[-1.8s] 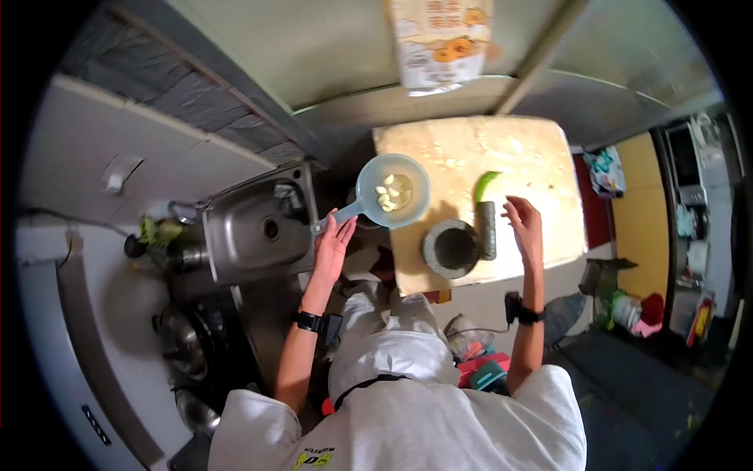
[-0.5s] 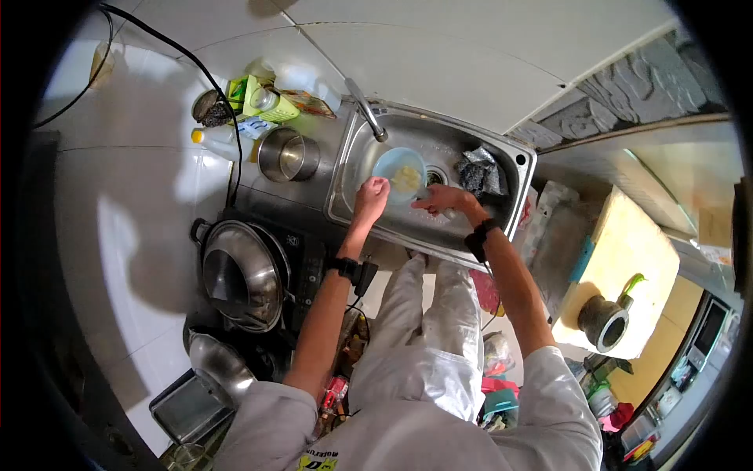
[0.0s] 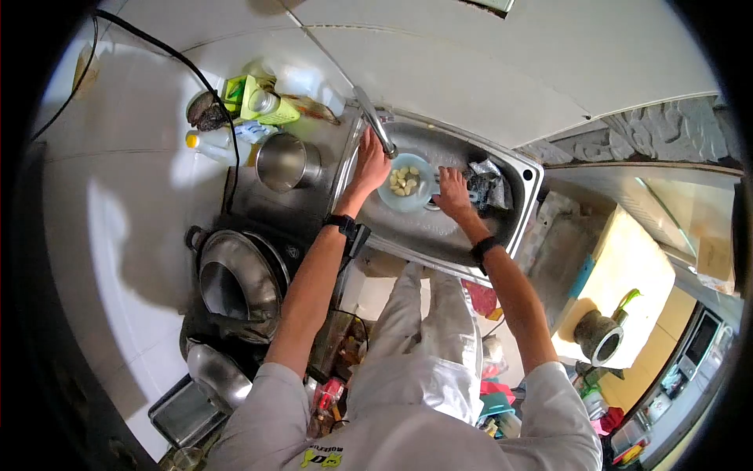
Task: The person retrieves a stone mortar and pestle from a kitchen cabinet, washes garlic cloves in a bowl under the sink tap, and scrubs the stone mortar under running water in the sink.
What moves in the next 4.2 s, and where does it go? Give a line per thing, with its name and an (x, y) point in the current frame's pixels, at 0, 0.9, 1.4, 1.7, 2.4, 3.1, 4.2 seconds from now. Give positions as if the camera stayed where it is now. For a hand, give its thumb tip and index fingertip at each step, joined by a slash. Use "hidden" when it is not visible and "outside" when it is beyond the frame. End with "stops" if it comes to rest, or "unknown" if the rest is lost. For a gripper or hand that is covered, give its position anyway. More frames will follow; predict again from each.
light blue plastic water scoop with garlic cloves: (407, 183) (411, 170) stops
left hand: (391, 145)/(381, 123) (389, 147)/(388, 133) (415, 151)/(409, 165) (397, 156)/(406, 165) (388, 154)/(395, 156) (420, 148)/(414, 168) (386, 131)/(395, 141)
right hand: (435, 195)/(442, 168) (435, 181)/(431, 165) (417, 159)/(400, 155) (422, 155)/(411, 150) (386, 170)/(384, 167) (426, 163)/(428, 176) (410, 171)/(412, 156)

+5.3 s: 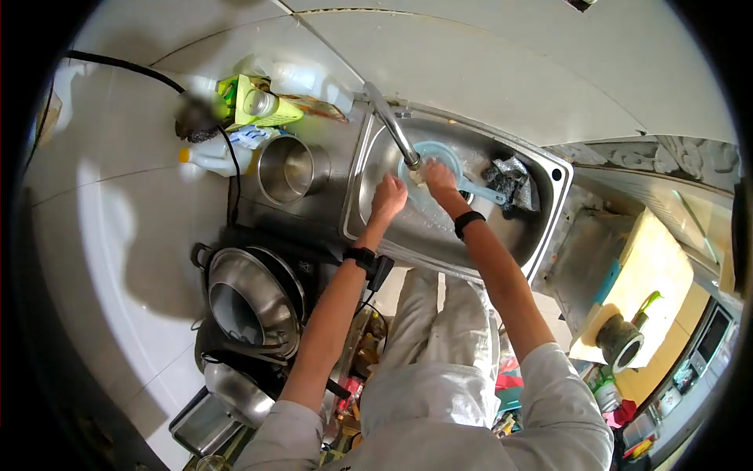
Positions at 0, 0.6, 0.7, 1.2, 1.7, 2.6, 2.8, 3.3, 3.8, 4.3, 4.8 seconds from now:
light blue plastic water scoop with garlic cloves: (431, 171) (431, 171) (431, 171) (432, 178) (438, 164) (590, 334) (595, 368) (583, 412) (594, 427) (622, 412) (641, 394)
left hand: (400, 178)/(394, 182) (437, 208)/(437, 224) (444, 216)/(445, 227) (470, 195)/(478, 194) (449, 201)/(445, 206) (536, 340)/(531, 338) (547, 367)/(538, 364) (546, 407)/(542, 403) (565, 419)/(560, 415) (598, 412)/(594, 410) (619, 401)/(616, 398)
right hand: (426, 172)/(428, 164) (431, 176)/(431, 165) (435, 179)/(432, 169) (445, 173)/(443, 167) (436, 180)/(433, 174) (554, 295)/(558, 283) (565, 316)/(571, 308) (560, 370)/(560, 369) (578, 390)/(579, 389) (607, 385)/(611, 381) (628, 370)/(626, 371)

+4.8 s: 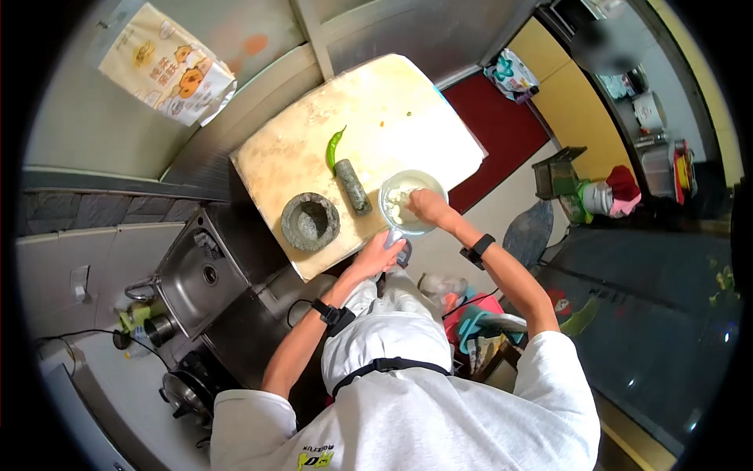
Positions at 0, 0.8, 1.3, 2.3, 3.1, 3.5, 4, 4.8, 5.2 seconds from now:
light blue plastic water scoop with garlic cloves: (413, 203) (402, 163) (407, 153) stops
left hand: (404, 244)/(402, 245) (408, 198)/(405, 204) (422, 184)/(417, 192) (373, 212)/(369, 218) (324, 262)/(320, 261) (270, 272)/(265, 268) (206, 310)/(205, 302) (121, 431)/(114, 395) (123, 440)/(113, 405)
right hand: (406, 204)/(416, 205) (405, 175)/(404, 163) (412, 159)/(409, 157) (404, 150)/(416, 151) (405, 157)/(404, 150) (360, 198)/(359, 177) (326, 219)/(336, 209) (324, 221)/(330, 205) (322, 220)/(328, 202)

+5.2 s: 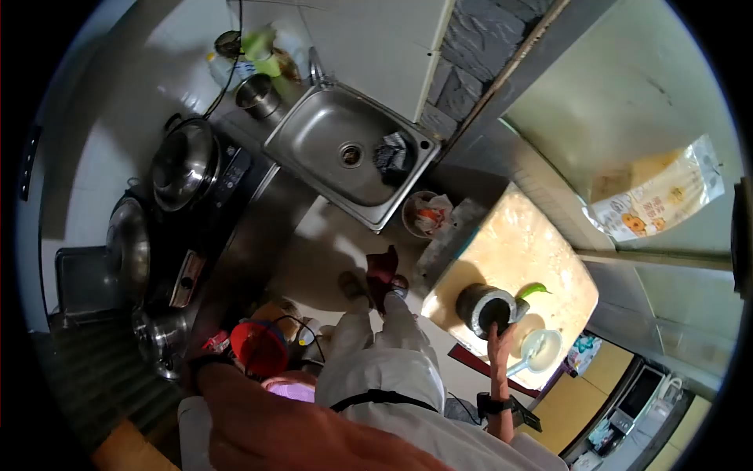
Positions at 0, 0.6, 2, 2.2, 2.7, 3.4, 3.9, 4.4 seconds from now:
gray stone mortar: (487, 310) (489, 313) (327, 149) (326, 147) (329, 130) (330, 119) (331, 121) (329, 128)
left hand: outside (115, 259)/(293, 222) (315, 92)/(318, 82) (323, 88)/(327, 75) (331, 84)/(339, 78) (323, 115)/(327, 118) (333, 138)/(337, 129) (314, 145)/(315, 143)
right hand: (495, 324)/(508, 321) (495, 327)/(496, 324) (336, 152)/(351, 149) (336, 149)/(350, 144) (336, 130)/(351, 130) (333, 133)/(346, 129) (336, 135)/(339, 125) (336, 136)/(337, 131)

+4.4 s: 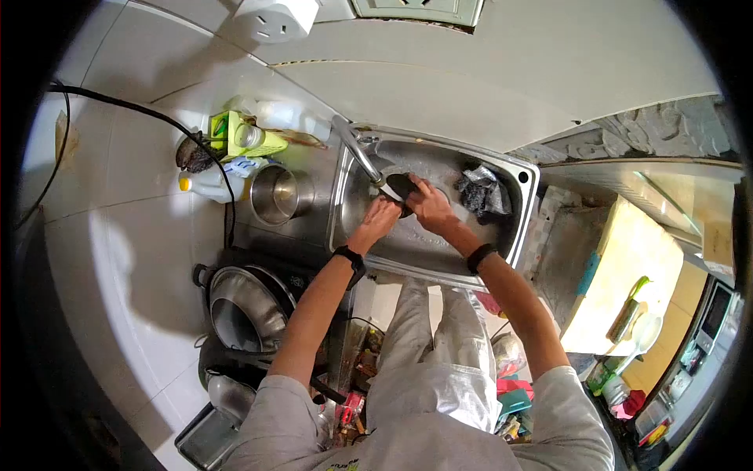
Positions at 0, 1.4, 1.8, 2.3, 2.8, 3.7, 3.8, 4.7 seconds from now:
left hand: (387, 220)/(388, 216) (380, 173)/(388, 173) (403, 202)/(403, 201) (411, 215)/(401, 216) (396, 217)/(394, 217) (408, 222)/(400, 216) (401, 224)/(394, 216) (408, 225)/(396, 220)
right hand: (416, 207)/(413, 197) (383, 185)/(386, 182) (405, 197)/(403, 184) (413, 197)/(404, 183) (411, 206)/(403, 196) (416, 205)/(409, 200) stops

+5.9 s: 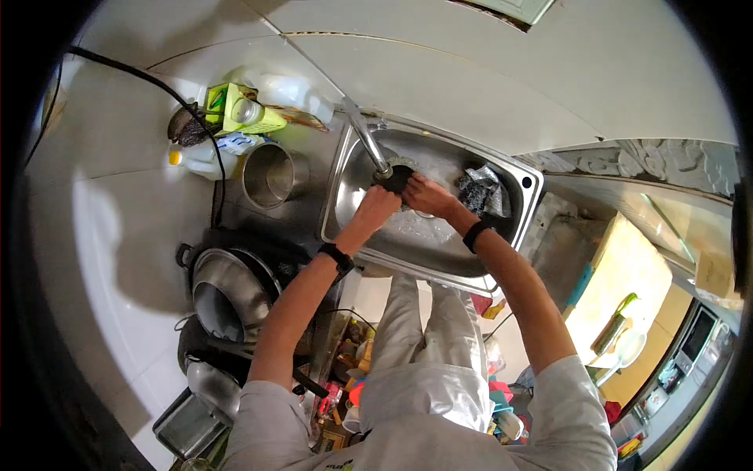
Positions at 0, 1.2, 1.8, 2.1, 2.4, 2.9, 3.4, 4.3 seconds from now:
left hand: (386, 209)/(384, 208) (425, 201)/(411, 198) (422, 206)/(411, 198) (412, 219)/(400, 214) (417, 211)/(406, 193) (413, 219)/(399, 216) (416, 213)/(406, 206) (397, 212)/(398, 203)
right hand: (412, 196)/(413, 195) (418, 181)/(405, 170) (430, 171)/(421, 147) (419, 202)/(413, 196) (414, 200)/(413, 196) (408, 199)/(405, 196) (411, 204)/(413, 205) (418, 208)/(414, 201)

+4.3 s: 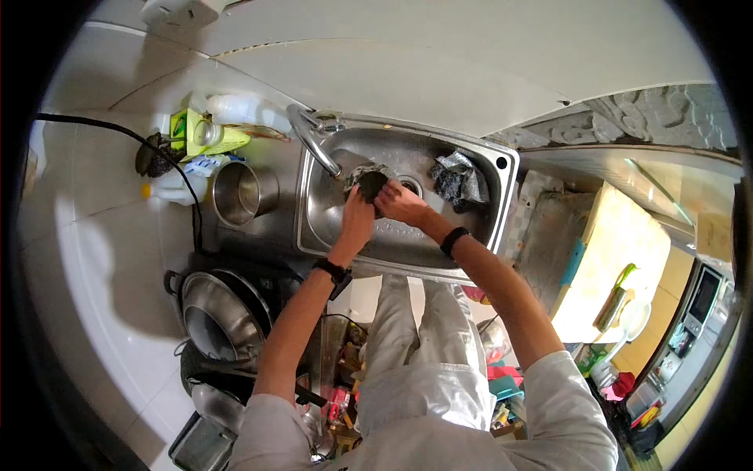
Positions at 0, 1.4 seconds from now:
black and gray dishcloth: (460, 181) (444, 190)
left hand: (369, 212)/(369, 202) (398, 219)/(391, 206)
right hand: (390, 205)/(385, 198) (455, 185)/(462, 166)

